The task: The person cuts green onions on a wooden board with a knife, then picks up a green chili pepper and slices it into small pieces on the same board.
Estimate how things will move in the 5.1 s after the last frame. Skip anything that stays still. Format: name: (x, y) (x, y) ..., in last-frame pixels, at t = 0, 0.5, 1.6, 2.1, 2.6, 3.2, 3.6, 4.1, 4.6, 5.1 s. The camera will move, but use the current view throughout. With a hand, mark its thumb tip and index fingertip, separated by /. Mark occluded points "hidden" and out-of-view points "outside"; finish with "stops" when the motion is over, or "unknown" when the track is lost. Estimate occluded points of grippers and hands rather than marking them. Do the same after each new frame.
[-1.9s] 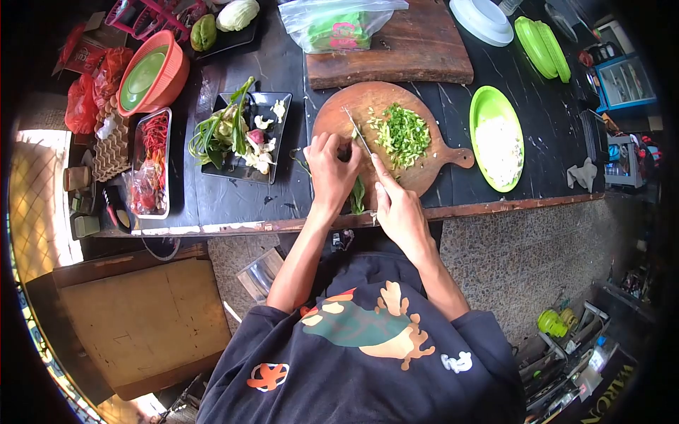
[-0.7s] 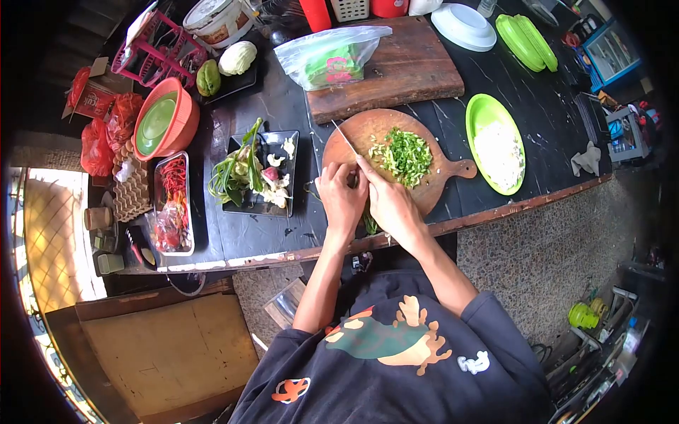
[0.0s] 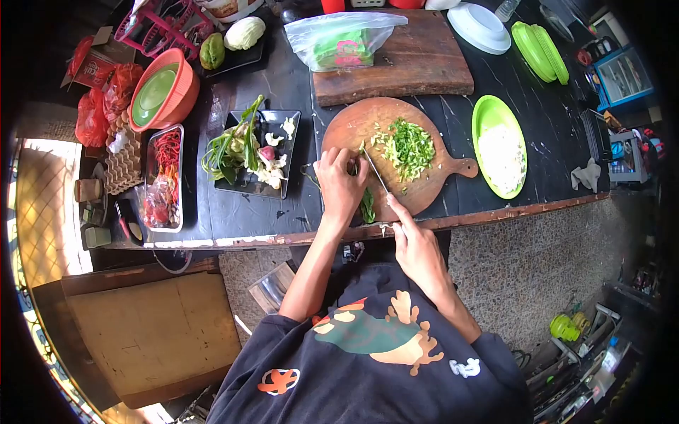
kitchen knife: (378, 176) (361, 144) (377, 155) (379, 168) (368, 142) (379, 171) (366, 148) (375, 149) (378, 165) (370, 159)
right hand: (395, 225)/(393, 192) (379, 190)/(374, 157) (396, 207)/(393, 172) (402, 215)/(395, 181) (382, 186)/(380, 155) (393, 212)/(390, 179) (384, 193)/(379, 161) (393, 196)/(389, 163) (391, 214)/(391, 178) (386, 208)/(384, 173)

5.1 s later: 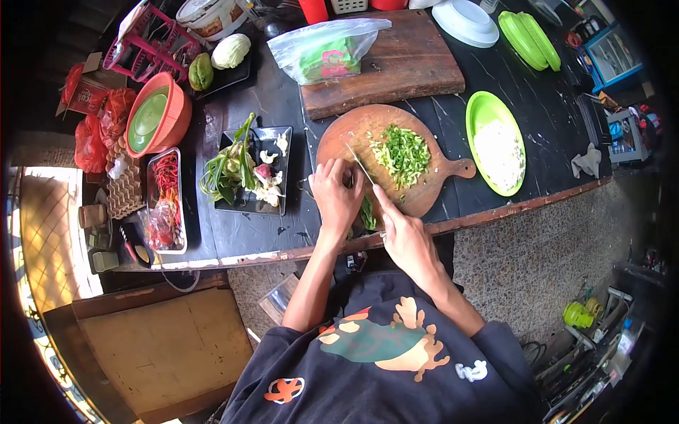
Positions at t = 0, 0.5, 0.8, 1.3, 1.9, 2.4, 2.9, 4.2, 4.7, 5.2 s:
kitchen knife: (364, 170) (366, 169) (384, 173) (375, 185) (378, 188) (378, 187) (364, 167) (376, 177) (366, 168) (367, 150)
right hand: (385, 218)/(379, 182) (386, 214)/(381, 180) (397, 222)/(398, 189) (390, 219)/(399, 212) (398, 212)/(400, 237) (396, 210)/(404, 230) (381, 195)/(392, 198) (397, 225)/(387, 192) (388, 216)/(377, 183) (390, 193)/(379, 163)

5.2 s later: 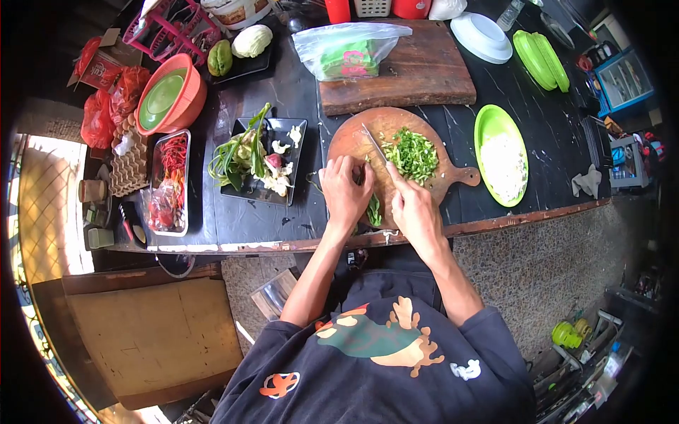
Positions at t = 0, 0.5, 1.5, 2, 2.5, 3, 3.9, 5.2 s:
kitchen knife: (379, 149) (379, 172) (365, 149) (381, 166) (371, 163) (372, 163) (382, 185) (382, 187)
right hand: (397, 193)/(389, 163) (397, 215)/(389, 185) (389, 194)/(377, 162) (399, 211)/(391, 180) (395, 209)/(382, 175) (393, 207)/(384, 177) (403, 233)/(393, 199) (406, 235)/(394, 200)

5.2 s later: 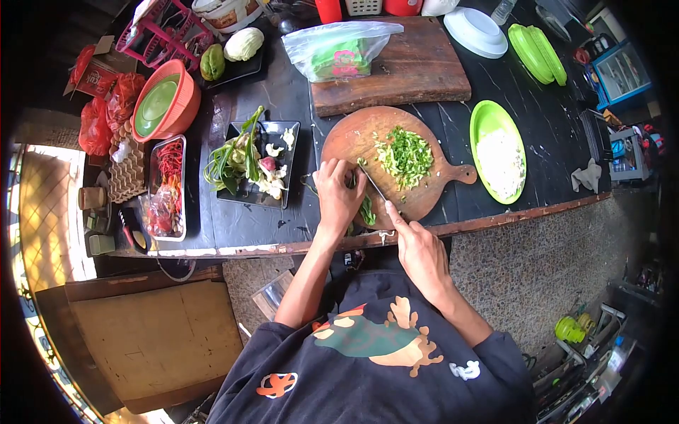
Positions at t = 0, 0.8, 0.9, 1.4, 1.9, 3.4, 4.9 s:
kitchen knife: (377, 188) (375, 153) (387, 155) (388, 154) (379, 185) (356, 156) (352, 153)
bunch of green onion stalks: (358, 191) (358, 192) (355, 185) (350, 179) stops
right hand: (402, 235)/(389, 200) (395, 195)/(386, 164) (406, 198)/(398, 165) (404, 198)/(399, 165) (403, 234)/(393, 200) (384, 199)/(369, 167) (381, 195)/(365, 164)

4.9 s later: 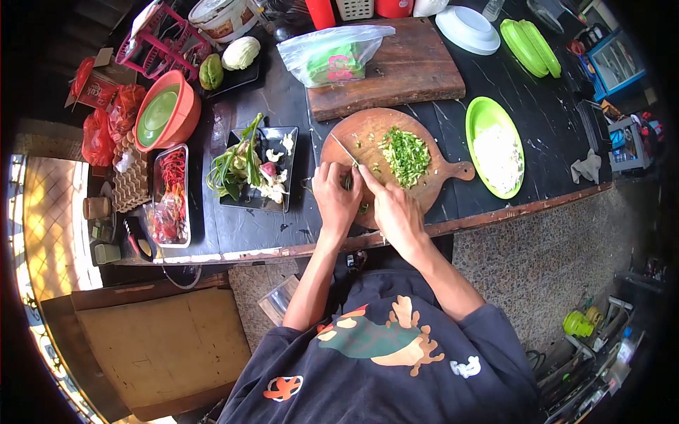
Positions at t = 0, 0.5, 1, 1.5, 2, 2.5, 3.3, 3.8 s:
kitchen knife: (350, 155) (359, 147) (380, 154) (382, 189) (356, 154) (376, 181) (365, 171) (362, 170)
right hand: (380, 195)/(363, 165) (387, 191)/(371, 159) (402, 198)/(393, 167) (407, 235)/(396, 202) (386, 199)/(369, 165) (399, 227)/(387, 193) (392, 217)/(378, 183) (394, 215)/(375, 181)

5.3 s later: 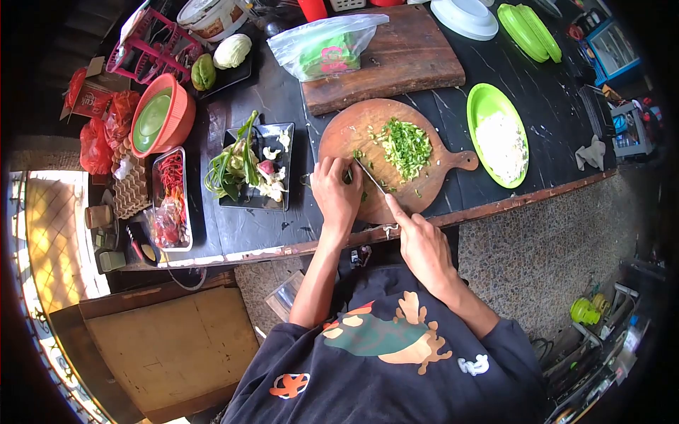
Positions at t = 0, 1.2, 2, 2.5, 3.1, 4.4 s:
kitchen knife: (376, 183) (351, 149) (355, 145) (355, 163) (369, 145) (393, 156)
right hand: (408, 229)/(389, 194) (368, 189)/(364, 156) (376, 191)/(368, 153) (385, 204)/(371, 171) (395, 193)/(383, 154) (416, 198)/(406, 162)

